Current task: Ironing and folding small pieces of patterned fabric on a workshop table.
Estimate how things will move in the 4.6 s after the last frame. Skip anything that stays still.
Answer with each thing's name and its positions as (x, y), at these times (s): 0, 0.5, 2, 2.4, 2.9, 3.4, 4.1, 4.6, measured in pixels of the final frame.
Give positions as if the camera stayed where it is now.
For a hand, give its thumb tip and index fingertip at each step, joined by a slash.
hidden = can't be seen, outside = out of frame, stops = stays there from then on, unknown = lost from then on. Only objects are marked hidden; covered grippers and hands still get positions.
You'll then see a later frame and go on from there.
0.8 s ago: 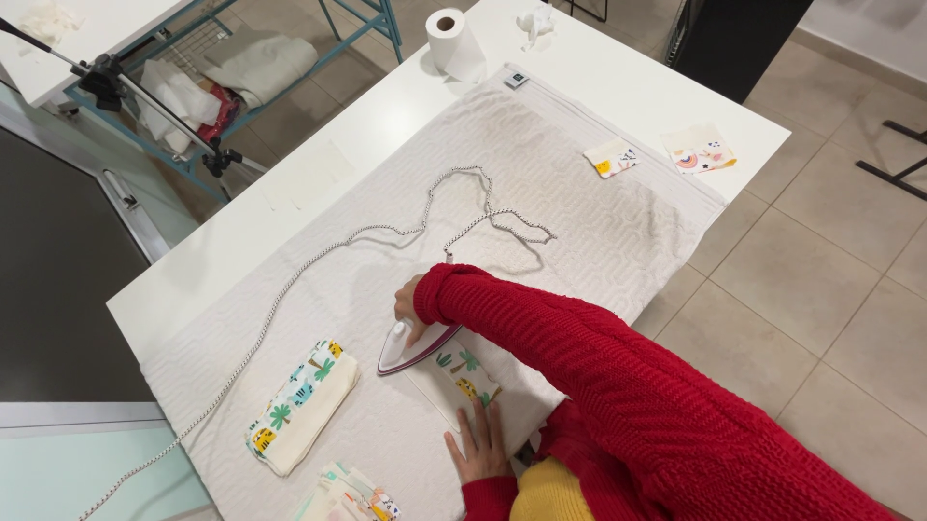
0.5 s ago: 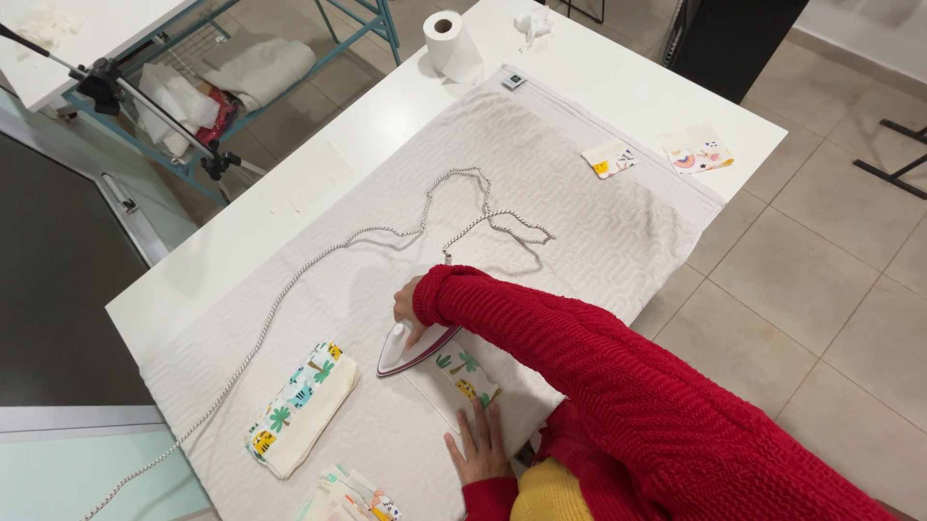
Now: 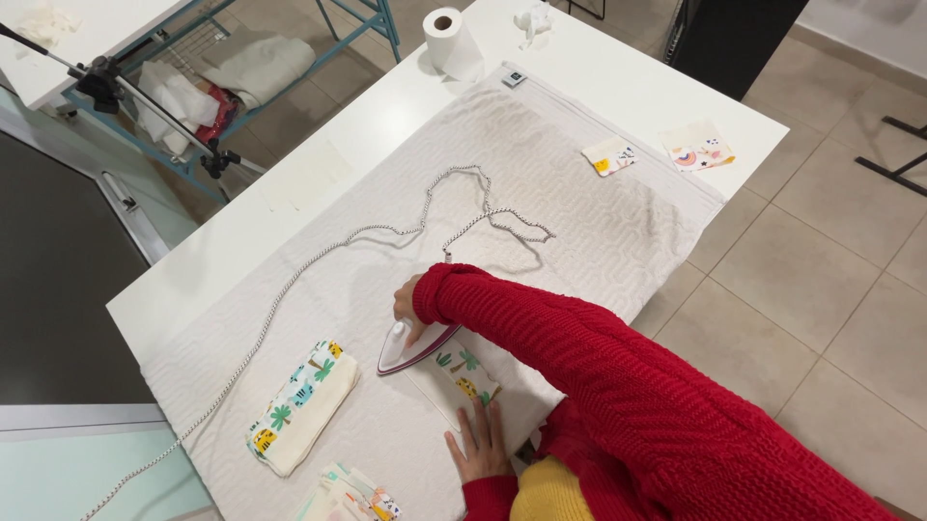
white and purple iron: (416, 342) (412, 340) (414, 340) (414, 340) (415, 340) (416, 337) (415, 345) (441, 368)
left hand: (494, 445)/(491, 403) (490, 442)/(489, 403) (492, 444)/(490, 403) (494, 441)/(490, 402) (494, 441)/(491, 402) (495, 441)/(492, 400) (496, 446)/(465, 413) (426, 434)/(402, 413)
right hand: (412, 351)/(411, 319) (410, 350)/(405, 316) (410, 350)/(405, 316) (410, 350)/(404, 316) (411, 349)/(405, 315) (412, 347)/(406, 315) (417, 359)/(420, 325) (445, 377)/(461, 345)

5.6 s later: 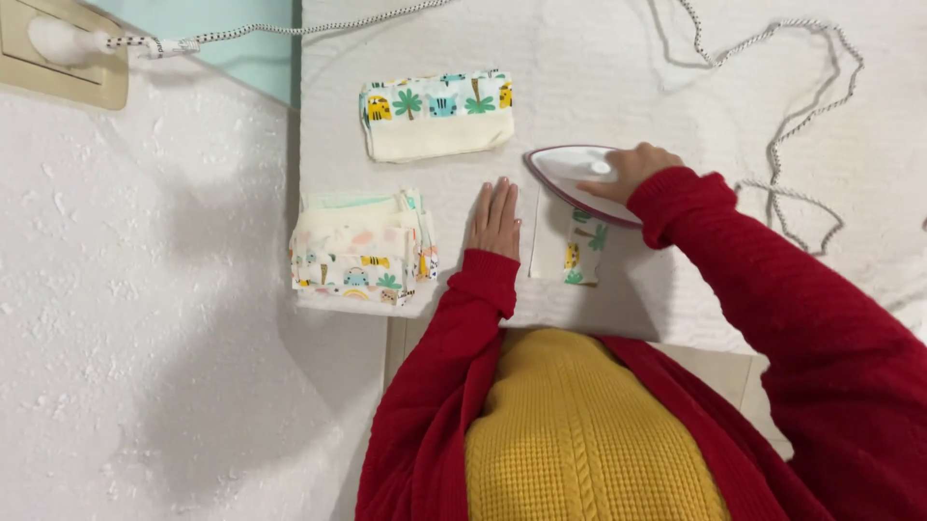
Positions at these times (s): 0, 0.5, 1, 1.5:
white and purple iron: (588, 179) (703, 215) (708, 224) (708, 224)
cream fabric piece with jungle print strip: (569, 240) (565, 224) (539, 226) (312, 283)
left hand: (516, 223)/(510, 186) (562, 176)/(565, 164) (540, 183)/(538, 175) (291, 268)/(270, 254)
right hand: (576, 189)/(617, 179) (685, 207)/(728, 207) (568, 242)/(586, 189) (384, 282)/(375, 250)

